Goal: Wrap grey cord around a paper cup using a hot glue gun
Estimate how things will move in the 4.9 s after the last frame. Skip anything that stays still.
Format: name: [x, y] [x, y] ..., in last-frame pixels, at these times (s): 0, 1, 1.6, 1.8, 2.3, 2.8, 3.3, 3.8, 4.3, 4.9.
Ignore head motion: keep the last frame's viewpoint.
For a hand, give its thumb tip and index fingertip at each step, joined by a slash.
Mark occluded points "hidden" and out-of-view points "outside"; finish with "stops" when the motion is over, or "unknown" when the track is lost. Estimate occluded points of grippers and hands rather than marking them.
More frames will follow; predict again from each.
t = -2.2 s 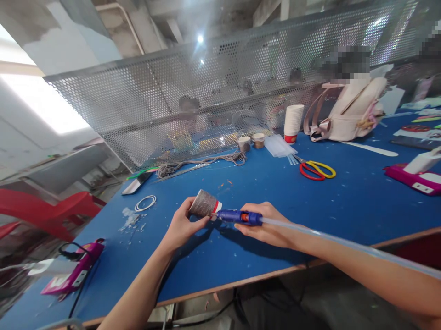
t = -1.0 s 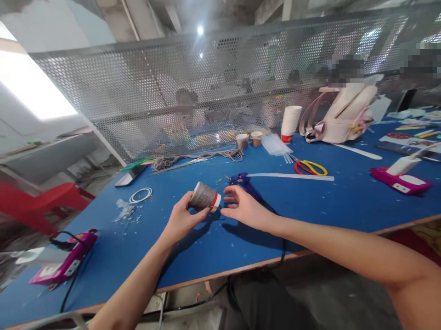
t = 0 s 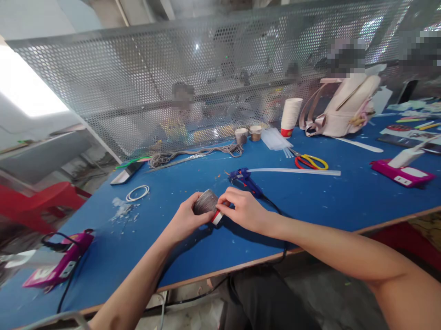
paper cup wrapped in grey cord: [207, 206] [208, 204] [208, 205] [208, 206] [207, 207] [206, 211] [206, 211] [205, 209] [213, 193] [212, 195]
left hand: [214, 212]/[212, 202] [213, 213]/[210, 201] [208, 207]/[208, 203] [204, 202]/[206, 204] [198, 201]/[200, 211] [193, 200]/[200, 210] [195, 197]/[197, 210] [193, 194]/[201, 199] [211, 207]/[205, 184] [211, 207]/[207, 185]
right hand: [219, 206]/[220, 209] [222, 204]/[223, 208] [221, 204]/[222, 207] [220, 204]/[222, 208] [218, 209]/[223, 211] [217, 210]/[223, 211] [215, 207]/[224, 210] [211, 209]/[208, 196] [215, 203]/[216, 181] [216, 200]/[212, 182]

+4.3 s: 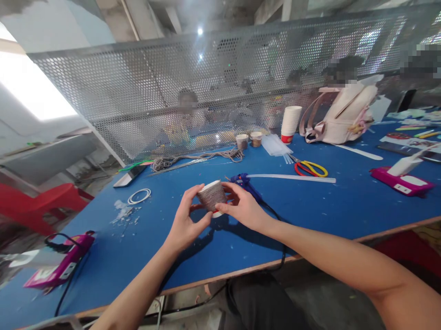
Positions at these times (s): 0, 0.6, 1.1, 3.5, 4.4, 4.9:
paper cup wrapped in grey cord: [213, 198] [213, 200] [212, 198] [195, 185] [191, 187] [181, 189]
left hand: [211, 212]/[205, 188] [211, 211]/[207, 190] [211, 211]/[207, 192] [162, 184]/[164, 185] [167, 201]/[168, 198] [175, 196]/[177, 184]
right hand: [215, 207]/[216, 186] [216, 204]/[213, 187] [219, 198]/[213, 185] [189, 189]/[188, 174] [212, 196]/[207, 194] [200, 200]/[196, 198]

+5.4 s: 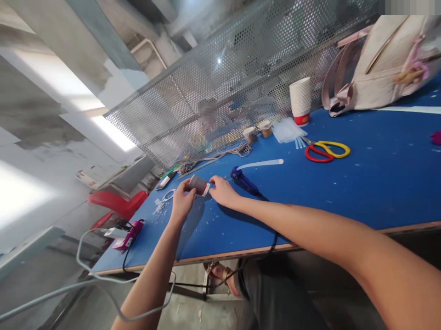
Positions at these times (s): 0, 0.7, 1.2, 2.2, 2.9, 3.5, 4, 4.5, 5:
paper cup wrapped in grey cord: [200, 186] [209, 195] [210, 195] [209, 193] [216, 188] [218, 181] [218, 183] [219, 183] [222, 184]
blue hot glue gun: [240, 178] [240, 178] [240, 178] [240, 178] [242, 174] [242, 174] [242, 176] [239, 188] [238, 194]
left hand: [195, 190]/[195, 179] [209, 206]/[210, 199] [212, 206]/[208, 198] [212, 203]/[202, 195] [218, 198]/[211, 189] [219, 190]/[214, 181] [219, 191]/[214, 184] [221, 192]/[216, 183] [221, 194]/[218, 184]
right hand: [211, 190]/[207, 183] [218, 196]/[216, 198] [218, 206]/[217, 207] [217, 220]/[220, 218] [243, 182]/[243, 173] [244, 180]/[246, 182] [248, 184]/[246, 185] [239, 196]/[245, 196] [239, 200]/[244, 199]

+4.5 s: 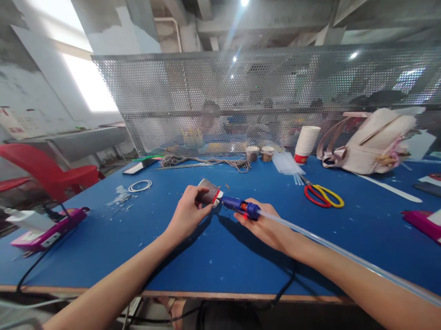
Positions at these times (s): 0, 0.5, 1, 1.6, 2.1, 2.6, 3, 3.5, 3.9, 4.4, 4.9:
blue hot glue gun: [243, 208] [239, 214] [237, 219] [238, 218] [241, 212] [244, 206] [246, 203] [247, 202] [249, 200] [254, 190] [250, 192]
right hand: [237, 216]/[240, 217] [234, 220]/[238, 220] [239, 224]/[238, 220] [238, 222]/[239, 220] [238, 217]/[242, 219] [240, 214]/[246, 218] [241, 210]/[247, 215] [242, 209]/[246, 215] [242, 206]/[238, 208] [246, 195]/[253, 208] [246, 197]/[248, 196]

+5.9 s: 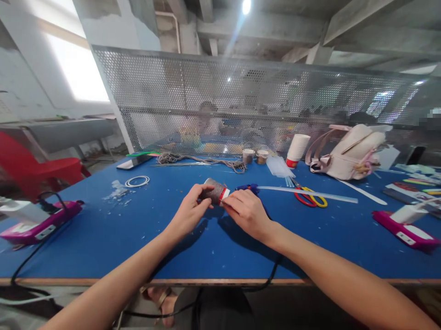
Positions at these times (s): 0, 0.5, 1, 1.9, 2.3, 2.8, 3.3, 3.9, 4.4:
left hand: [210, 201]/[214, 191] [224, 209]/[222, 198] [222, 208]/[219, 198] [219, 209]/[217, 200] [219, 208]/[215, 201] [219, 208]/[214, 201] [219, 208]/[213, 202] [218, 208]/[211, 204] [212, 206]/[207, 199]
right hand: [224, 204]/[224, 206] [227, 200]/[226, 204] [227, 202]/[227, 205] [226, 202]/[227, 207] [228, 203]/[227, 207] [228, 203]/[228, 207] [226, 205]/[228, 209] [226, 206]/[228, 210] [226, 205]/[228, 196]

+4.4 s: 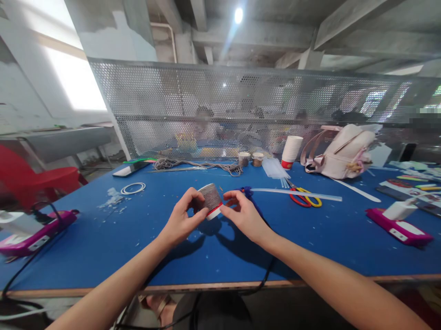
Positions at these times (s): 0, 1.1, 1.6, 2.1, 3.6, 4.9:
paper cup wrapped in grey cord: [211, 201] [212, 202] [211, 202] [200, 194] [173, 193] [173, 193]
left hand: [207, 210]/[202, 204] [209, 213]/[205, 194] [209, 213]/[207, 194] [191, 194]/[197, 184] [137, 167]/[143, 168] [152, 195]/[155, 191]
right hand: [221, 209]/[222, 200] [221, 208]/[221, 203] [217, 211]/[222, 205] [222, 207]/[221, 206] [194, 148]/[192, 146] [202, 169]/[206, 166]

